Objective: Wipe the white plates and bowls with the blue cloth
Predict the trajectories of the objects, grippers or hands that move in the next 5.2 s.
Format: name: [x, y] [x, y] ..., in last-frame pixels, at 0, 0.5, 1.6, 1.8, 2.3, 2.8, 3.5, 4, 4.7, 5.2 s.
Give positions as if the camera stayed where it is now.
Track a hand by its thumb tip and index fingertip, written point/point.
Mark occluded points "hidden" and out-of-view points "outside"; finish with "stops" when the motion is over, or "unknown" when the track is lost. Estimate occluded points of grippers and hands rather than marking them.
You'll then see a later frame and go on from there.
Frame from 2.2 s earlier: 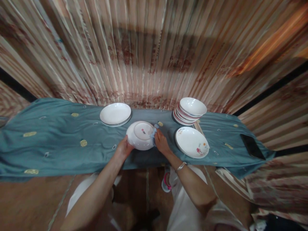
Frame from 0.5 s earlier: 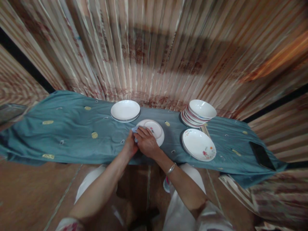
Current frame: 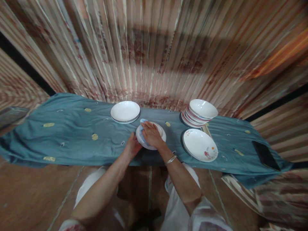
light blue cloth: [142, 128] [153, 127] [145, 137] [144, 136] [147, 131] [157, 134] [149, 142] [138, 137] [146, 131] [158, 132]
right hand: [143, 130]/[140, 123] [155, 130]/[153, 122] [147, 141]/[142, 132] [145, 138]/[142, 130] [148, 131]/[147, 124] [158, 135]/[155, 129] [152, 146]/[144, 141] [141, 139]/[137, 134] [148, 128]/[146, 124] [159, 131]/[157, 127]

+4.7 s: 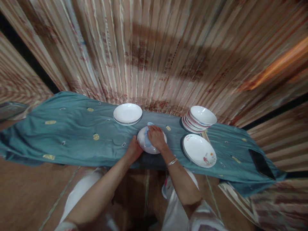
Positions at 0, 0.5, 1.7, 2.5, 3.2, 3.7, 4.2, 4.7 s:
light blue cloth: [148, 134] [159, 136] [143, 140] [137, 131] [148, 125] [159, 127] [165, 134] [166, 140]
right hand: [149, 131]/[148, 127] [160, 135]/[158, 130] [145, 149]/[142, 139] [138, 132]/[137, 133] [150, 125]/[149, 127] [161, 127]/[158, 130] [167, 138]/[165, 134] [161, 144]/[166, 137]

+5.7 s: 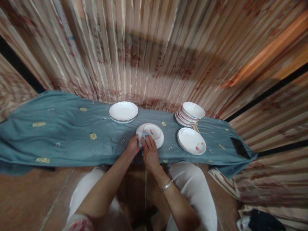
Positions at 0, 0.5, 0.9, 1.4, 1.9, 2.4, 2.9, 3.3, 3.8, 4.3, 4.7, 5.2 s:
white floral plate: [150, 135] [151, 135] [152, 135] [152, 134] [155, 125] [152, 130] [152, 135] stops
light blue cloth: [143, 138] [137, 134] [140, 130] [155, 124] [164, 123] [165, 122] [161, 127] [155, 126] [149, 123] [139, 125] [137, 132] [145, 144]
left hand: [140, 135]/[141, 132] [136, 132]/[138, 131] [139, 132]/[144, 128] [146, 133]/[147, 128] [154, 130]/[151, 128] [150, 140]/[155, 141] [150, 150]/[153, 137] [142, 139]/[137, 131] [142, 141]/[141, 133] [139, 139]/[136, 134] [132, 131]/[136, 132] [135, 132]/[135, 134]
right hand: [145, 148]/[141, 138] [139, 139]/[134, 133] [143, 133]/[138, 127] [155, 128]/[153, 122] [166, 123]/[163, 119] [167, 123]/[163, 123] [163, 127]/[161, 125] [159, 125]/[156, 125] [152, 125]/[147, 123] [142, 130]/[135, 127] [139, 138]/[133, 136] [148, 146]/[141, 146]

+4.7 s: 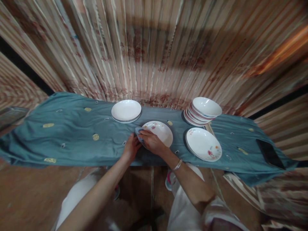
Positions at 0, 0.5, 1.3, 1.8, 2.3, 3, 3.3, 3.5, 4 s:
light blue cloth: [139, 133] [147, 146] [167, 140] [170, 132] [166, 123] [160, 120] [157, 121] [154, 121] [158, 122]
left hand: [133, 132]/[138, 133] [136, 133]/[137, 134] [142, 139]/[138, 134] stops
right hand: [141, 139]/[135, 137] [151, 149]/[143, 149] [171, 144]/[164, 143] [173, 135]/[167, 132] [169, 128]/[164, 125] [163, 125]/[159, 121] [161, 124]/[156, 121] [157, 125]/[151, 121] [161, 125]/[156, 121]

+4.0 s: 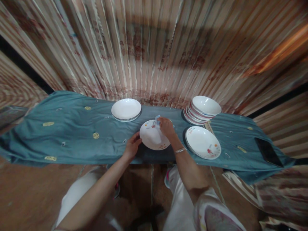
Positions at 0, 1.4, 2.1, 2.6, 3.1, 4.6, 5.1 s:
white floral plate: [156, 135] [156, 134] [198, 133] [205, 139] [205, 140] stops
light blue cloth: [158, 121] [174, 151] [222, 157] [229, 160] [226, 160] [140, 121] [139, 119]
left hand: [144, 139]/[143, 133] [145, 138]/[143, 132] [180, 135]/[179, 126] [188, 140]/[189, 133] [188, 141]/[187, 133] unknown
right hand: [161, 123]/[156, 120] [172, 140]/[168, 138] [221, 146]/[214, 140] [227, 151]/[222, 147] [225, 151]/[221, 146] [138, 114]/[139, 109] [135, 112]/[135, 108]

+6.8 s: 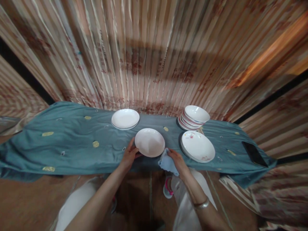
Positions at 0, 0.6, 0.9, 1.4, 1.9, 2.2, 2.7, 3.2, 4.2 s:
light blue cloth: [167, 163] [151, 143] [150, 140] [152, 135] [147, 132] [140, 133] [135, 138] [135, 146] [152, 158]
left hand: [140, 148]/[135, 137] [140, 148]/[135, 137] [139, 147]/[135, 137] [140, 147]/[135, 138] [140, 147]/[136, 137] [140, 147]/[136, 137] [139, 147]/[136, 138] [133, 141]/[136, 139] [140, 145]/[136, 138]
right hand: [166, 150]/[164, 149] [154, 138]/[152, 136] [153, 143]/[149, 139] [154, 139]/[151, 132] [148, 136]/[146, 129] [142, 137]/[139, 130] [138, 141]/[132, 137] [139, 148]/[134, 147] [156, 159]/[151, 159]

